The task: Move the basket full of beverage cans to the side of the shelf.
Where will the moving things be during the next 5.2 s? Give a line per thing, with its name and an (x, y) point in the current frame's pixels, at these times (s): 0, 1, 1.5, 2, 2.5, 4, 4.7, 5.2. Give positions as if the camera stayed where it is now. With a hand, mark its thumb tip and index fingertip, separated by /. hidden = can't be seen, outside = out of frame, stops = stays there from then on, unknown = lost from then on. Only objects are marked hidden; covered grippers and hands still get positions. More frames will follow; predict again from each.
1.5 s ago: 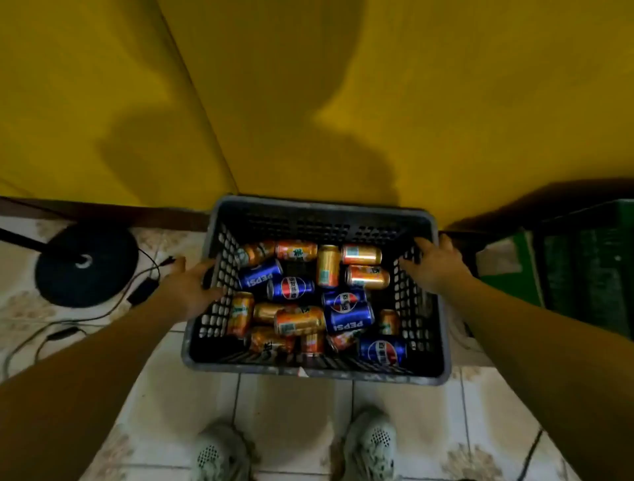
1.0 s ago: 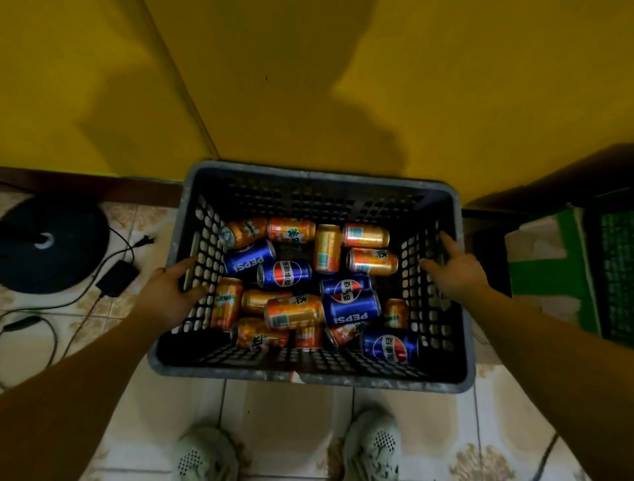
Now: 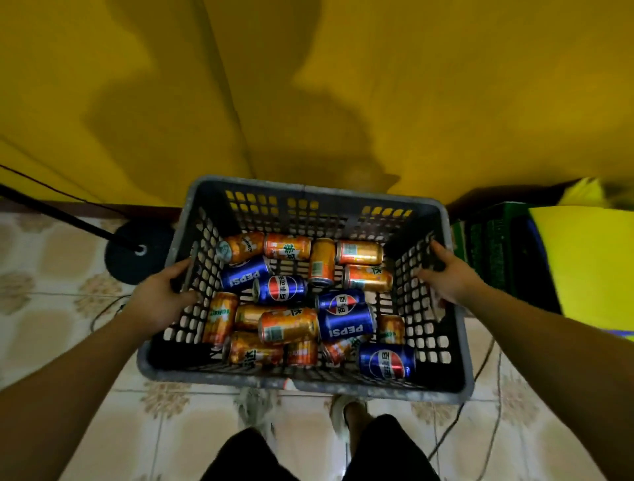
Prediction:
dark gray plastic basket: (309, 290) outside hidden hidden outside hidden hidden hidden
left hand: (198, 292)/(189, 257) (599, 466)/outside outside outside outside unknown

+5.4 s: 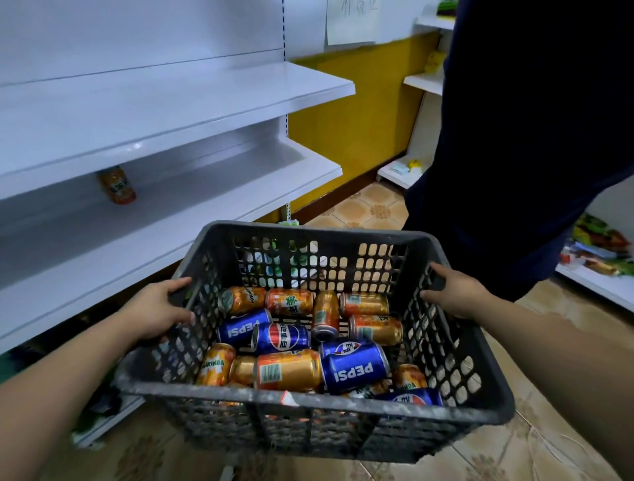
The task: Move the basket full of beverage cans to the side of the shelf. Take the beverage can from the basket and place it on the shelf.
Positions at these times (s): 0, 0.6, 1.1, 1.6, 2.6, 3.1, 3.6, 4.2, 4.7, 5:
dark gray plastic basket: (317, 337) (345, 301) (367, 276) (377, 265) (385, 299) (372, 312) (365, 324) stops
orange Mirinda can: (288, 370) (288, 370) (288, 370) (288, 370) (288, 370) (288, 370) (288, 370) (288, 370) (342, 319) (345, 308)
left hand: (192, 319)/(190, 276) (248, 264)/(246, 232) (287, 224)/(287, 200) (314, 216)/(315, 198) (337, 254)/(342, 240) (331, 273)/(336, 260) (325, 284)/(329, 272) (325, 292)/(330, 277) (331, 318)/(339, 310) (337, 312)/(343, 299)
right hand: (421, 290)/(436, 259) (442, 255)/(456, 232) (458, 238)/(472, 218) (458, 242)/(472, 228) (433, 300)/(449, 295) (420, 316)/(434, 311) (408, 327)/(423, 323) (380, 323)/(397, 317) (344, 328)/(354, 319) (346, 312)/(355, 302)

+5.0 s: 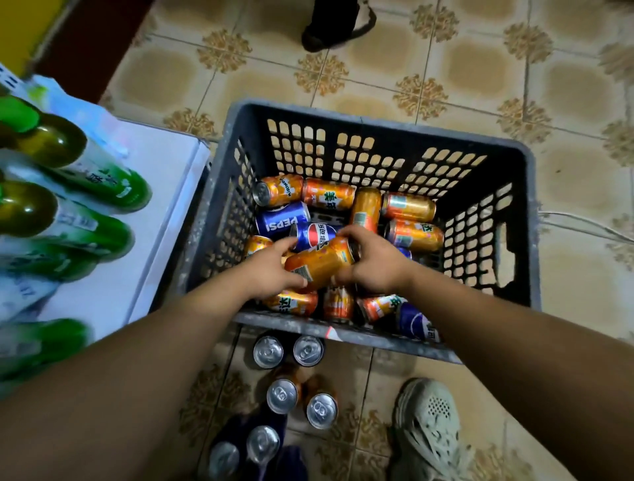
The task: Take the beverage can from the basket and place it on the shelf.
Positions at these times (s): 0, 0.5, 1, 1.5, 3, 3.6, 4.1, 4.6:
left hand: (308, 286)/(298, 235) (87, 435)/outside unknown

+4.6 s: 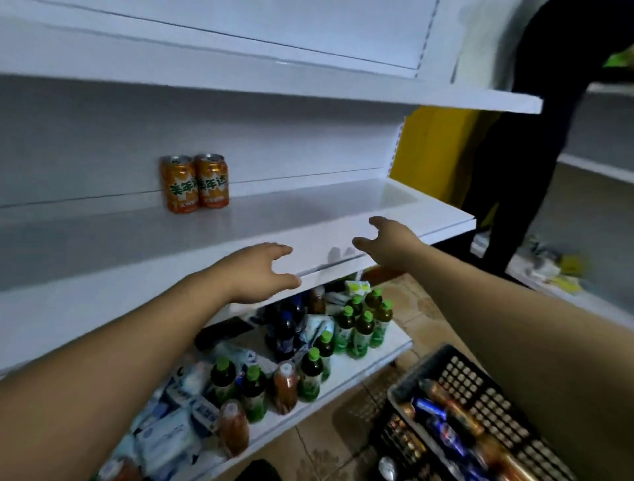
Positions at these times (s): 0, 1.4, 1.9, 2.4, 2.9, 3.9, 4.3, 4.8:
blue Pepsi can: hidden outside (504, 440) (483, 323) (221, 253) outside outside outside
left hand: (301, 279)/(290, 244) outside/(471, 477) (489, 433)/(478, 427) (480, 324)/(464, 287) (233, 261)/(222, 213) outside outside outside
right hand: (352, 235)/(371, 214) outside (499, 465)/(515, 446) (461, 354)/(478, 319) (216, 307)/(231, 243) outside/(33, 291) stops

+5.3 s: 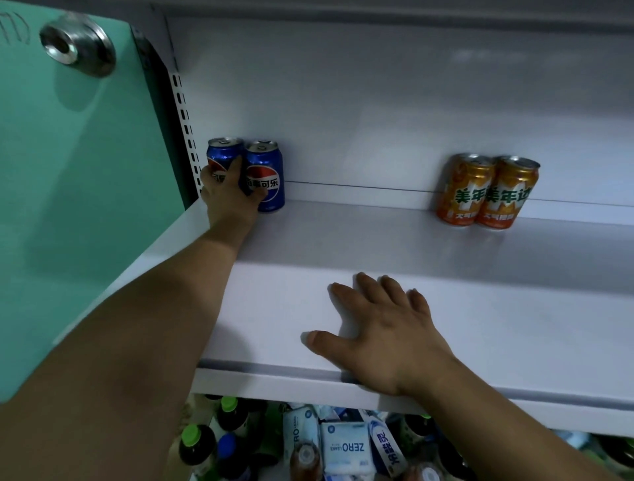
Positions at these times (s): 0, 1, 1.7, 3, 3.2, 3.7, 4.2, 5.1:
left hand: (263, 190)/(238, 156) (302, 250)/(276, 207) outside outside outside outside outside (611, 452)/(530, 325)
right hand: (311, 330)/(331, 281) (341, 318)/(368, 288) unknown

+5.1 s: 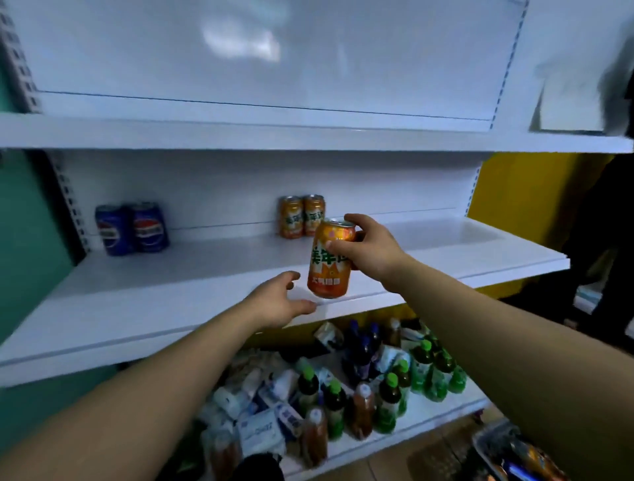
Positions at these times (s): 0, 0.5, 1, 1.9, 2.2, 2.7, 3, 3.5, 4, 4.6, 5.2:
orange Mirinda can: (331, 258) (303, 258) (330, 239) (336, 217) (335, 214) (335, 213) (335, 213) (335, 213) hidden hidden hidden
left hand: (319, 302)/(299, 269) (286, 296)/(271, 282) (313, 286)/(294, 267) (313, 286)/(294, 266) (313, 287)/(294, 267) (314, 285)/(295, 267) (325, 289)/(304, 272) (553, 420)/(529, 370) outside outside outside
right hand: (326, 246)/(342, 218) (298, 253)/(311, 224) (327, 240)/(340, 216) (337, 218)/(342, 213) (337, 217)/(343, 210) (336, 223)/(347, 222) (372, 248)/(386, 235) (581, 357)/(608, 339) outside outside outside

